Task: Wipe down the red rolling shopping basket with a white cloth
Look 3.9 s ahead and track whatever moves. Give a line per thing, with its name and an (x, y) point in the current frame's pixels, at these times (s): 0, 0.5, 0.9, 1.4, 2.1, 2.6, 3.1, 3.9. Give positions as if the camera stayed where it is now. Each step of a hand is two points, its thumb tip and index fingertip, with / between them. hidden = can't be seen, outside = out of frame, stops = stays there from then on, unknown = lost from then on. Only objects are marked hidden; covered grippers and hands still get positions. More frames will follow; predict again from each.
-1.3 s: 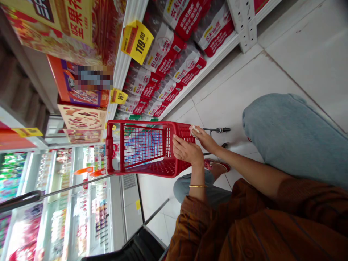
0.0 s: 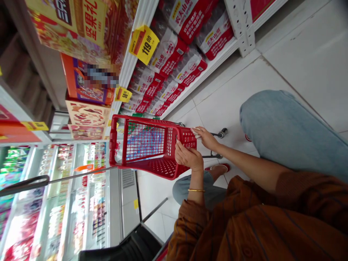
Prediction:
red shopping basket cart: (157, 147) (155, 150) (154, 153) (154, 152) (153, 140) (153, 130) (153, 129) (151, 139)
small white cloth: (195, 132) (190, 133) (193, 139) (197, 145) (196, 150) (179, 135) (185, 140) (189, 134)
left hand: (188, 149)/(177, 141) (189, 150)/(179, 143) (191, 158)/(182, 152) (192, 166)/(185, 159) (185, 161)/(180, 155) (185, 152)/(177, 142) (188, 153)/(180, 142) (192, 150)/(185, 139)
right hand: (201, 137)/(190, 129) (195, 137)/(185, 129) (199, 144)/(189, 137) (202, 154)/(192, 144) (202, 158)/(191, 150) (185, 139)/(174, 134) (195, 147)/(180, 142) (195, 139)/(186, 134)

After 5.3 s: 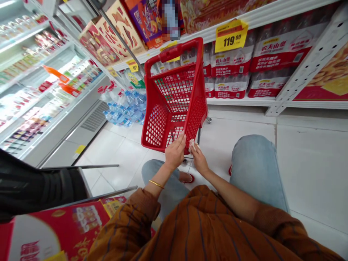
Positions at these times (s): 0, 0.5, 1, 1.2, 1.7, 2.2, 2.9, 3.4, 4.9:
red shopping basket cart: (175, 104) (179, 100) (184, 96) (185, 95) (189, 94) (187, 96) (188, 97) (187, 98) (186, 104)
small white cloth: (192, 144) (188, 132) (189, 142) (190, 140) (192, 134) (188, 142) (186, 137) (192, 133) (195, 128)
left hand: (183, 146)/(186, 134) (181, 146)/(186, 134) (183, 146)/(186, 136) (187, 140)/(194, 130) (189, 136)/(196, 130) (185, 137)/(187, 137) (185, 139)/(187, 139) (187, 149)/(187, 141) (185, 144)/(193, 136)
right hand: (193, 153)/(188, 146) (189, 142)/(185, 132) (190, 149)/(186, 142) (193, 147)/(189, 138) (187, 140)/(184, 130) (190, 149)/(185, 142) (187, 146)/(184, 135) (192, 140)/(191, 130) (193, 133)/(195, 124)

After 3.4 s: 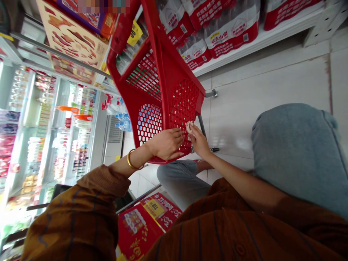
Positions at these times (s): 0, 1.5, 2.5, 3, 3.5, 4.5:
red shopping basket cart: (162, 91) (165, 98) (168, 101) (167, 99) (167, 103) (165, 105)
small white cloth: (190, 127) (192, 119) (187, 149) (187, 120) (184, 143) (180, 142)
left hand: (184, 154)/(184, 142) (181, 150)/(189, 134) (182, 150)/(182, 138) (178, 147)/(179, 139) (177, 148)/(179, 139) (170, 147)/(177, 136)
right hand: (193, 135)/(188, 124) (192, 126)/(190, 115) (191, 157)/(183, 148) (190, 129)/(184, 115) (188, 152)/(178, 144) (184, 150)/(174, 143)

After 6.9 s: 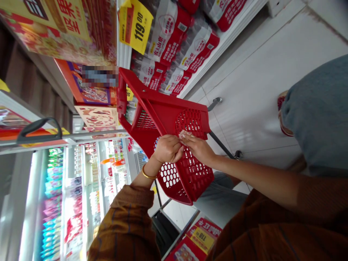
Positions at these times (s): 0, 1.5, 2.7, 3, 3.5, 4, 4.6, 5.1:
red shopping basket cart: (169, 138) (170, 137) (167, 136) (165, 135) (165, 133) stops
small white cloth: (184, 136) (193, 144) (194, 147) (195, 132) (191, 121) (194, 139) (186, 112) (189, 130)
left hand: (183, 148)/(181, 149) (191, 145)/(185, 143) (189, 142)/(187, 139) (188, 140)/(187, 136) (186, 138)/(187, 133) (185, 137)/(186, 133) (182, 133)/(183, 124) (180, 134)/(181, 125)
right hand: (188, 145)/(177, 137) (198, 150)/(189, 146) (200, 154)/(190, 150) (202, 138)/(193, 132) (197, 129)/(187, 118) (199, 145)/(190, 139) (193, 120)/(183, 108) (194, 136)/(185, 130)

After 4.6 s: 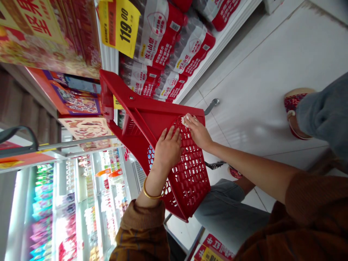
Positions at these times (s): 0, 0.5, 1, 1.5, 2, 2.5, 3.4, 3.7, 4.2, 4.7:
red shopping basket cart: (162, 145) (162, 145) (161, 146) (159, 145) (159, 145) (158, 148) (154, 158) (155, 162) (155, 167) (153, 170)
small white cloth: (185, 120) (190, 140) (182, 117) (175, 130) (177, 136) (173, 138) (156, 122) (160, 131) (147, 114) (157, 126)
left hand: (183, 146)/(183, 135) (181, 147)/(181, 136) (177, 148)/(178, 139) (172, 151)/(174, 141) (170, 154)/(173, 144) (168, 155)/(170, 143) (166, 150)/(148, 138) (171, 153)/(150, 137) (176, 157)/(150, 139) (174, 164)/(149, 140)
right hand: (193, 128)/(181, 116) (196, 147)/(185, 141) (189, 126)/(179, 116) (185, 139)/(169, 130) (185, 136)/(174, 135) (183, 147)/(166, 138) (168, 130)/(150, 120) (170, 140)/(154, 132) (157, 121)/(142, 110) (166, 136)/(151, 127)

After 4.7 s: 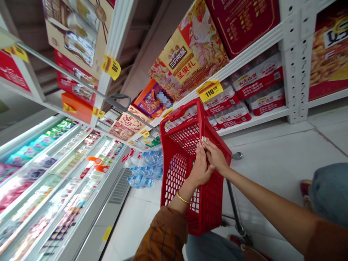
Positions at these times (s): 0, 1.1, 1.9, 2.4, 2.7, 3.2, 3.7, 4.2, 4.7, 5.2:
red shopping basket cart: (194, 165) (193, 171) (195, 172) (196, 173) (198, 170) (203, 169) (207, 170) (204, 170) stops
small white cloth: (204, 141) hidden (226, 145) hidden hidden hidden (241, 165) (238, 179) (221, 169) (227, 152)
left hand: (215, 168)/(202, 145) (224, 180)/(210, 149) unknown
right hand: (207, 151)/(200, 139) (216, 184)/(205, 171) (225, 154)/(220, 139) (223, 173)/(218, 157) (226, 187)/(216, 172) (235, 197)/(220, 186) (245, 177)/(237, 162) (248, 190)/(232, 182) (235, 182)/(218, 177) (241, 160)/(222, 157)

